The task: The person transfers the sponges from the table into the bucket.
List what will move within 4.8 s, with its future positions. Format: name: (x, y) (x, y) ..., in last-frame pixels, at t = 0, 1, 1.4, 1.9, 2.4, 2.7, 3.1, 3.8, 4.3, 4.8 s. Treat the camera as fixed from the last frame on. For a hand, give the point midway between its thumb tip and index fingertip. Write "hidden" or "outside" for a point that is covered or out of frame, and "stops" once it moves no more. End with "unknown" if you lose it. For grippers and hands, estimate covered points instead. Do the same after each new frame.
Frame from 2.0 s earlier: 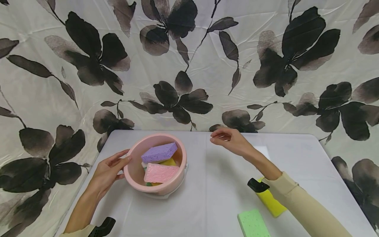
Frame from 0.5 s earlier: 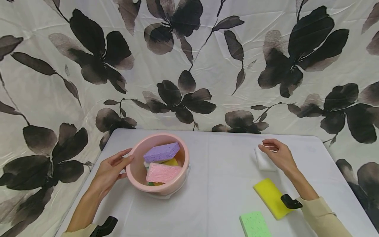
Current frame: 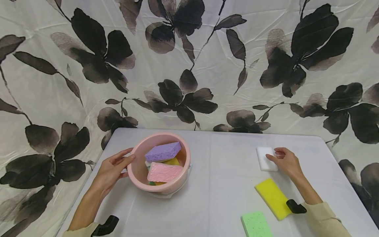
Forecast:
white sponge: (267, 159) (264, 157) (262, 153) (256, 147) (243, 141) (234, 138) (220, 137) (197, 140) (178, 146) (166, 158)
right hand: (264, 152) (263, 154) (259, 150) (254, 144) (242, 136) (234, 134) (220, 132) (196, 134) (178, 140) (164, 151)

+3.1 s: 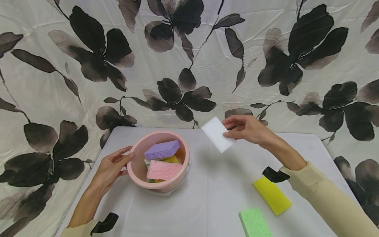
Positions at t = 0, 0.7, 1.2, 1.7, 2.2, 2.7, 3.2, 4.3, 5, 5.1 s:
white sponge: (219, 134) (196, 138) (178, 144) (166, 156) (163, 168) stops
right hand: (218, 131) (195, 133) (177, 138) (164, 149) (160, 162) (167, 156) (181, 151) (217, 155) (237, 161) (240, 162)

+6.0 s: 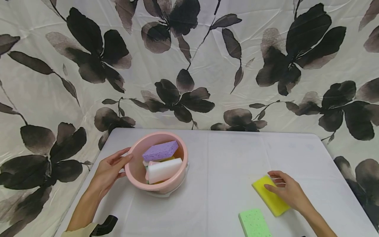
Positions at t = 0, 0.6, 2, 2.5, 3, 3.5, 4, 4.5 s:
yellow sponge: (271, 196) (271, 196) (259, 177) (246, 168) (234, 159) (217, 151) (197, 145) (178, 141)
right hand: (259, 178) (259, 181) (253, 163) (244, 153) (235, 143) (218, 136) (201, 130) (183, 127)

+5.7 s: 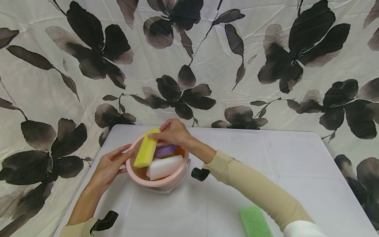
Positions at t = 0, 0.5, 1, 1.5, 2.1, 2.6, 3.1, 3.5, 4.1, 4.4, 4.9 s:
right hand: (151, 133) (148, 136) (157, 137) (168, 137) (187, 141) (203, 149) (221, 161) (232, 176) (244, 198) (248, 208) (251, 212)

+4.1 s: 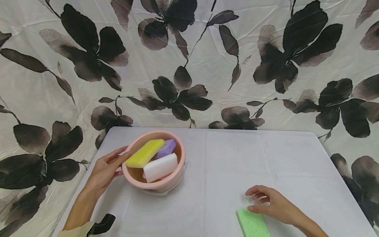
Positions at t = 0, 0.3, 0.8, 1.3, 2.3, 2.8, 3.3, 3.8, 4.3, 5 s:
green sponge: (253, 224) (253, 224) (253, 224) (251, 221) (238, 202) (222, 184) (208, 165) (188, 153) (167, 149) (161, 150)
right hand: (241, 199) (245, 209) (248, 213) (245, 203) (229, 179) (215, 163) (203, 146) (187, 136) (167, 133) (159, 136)

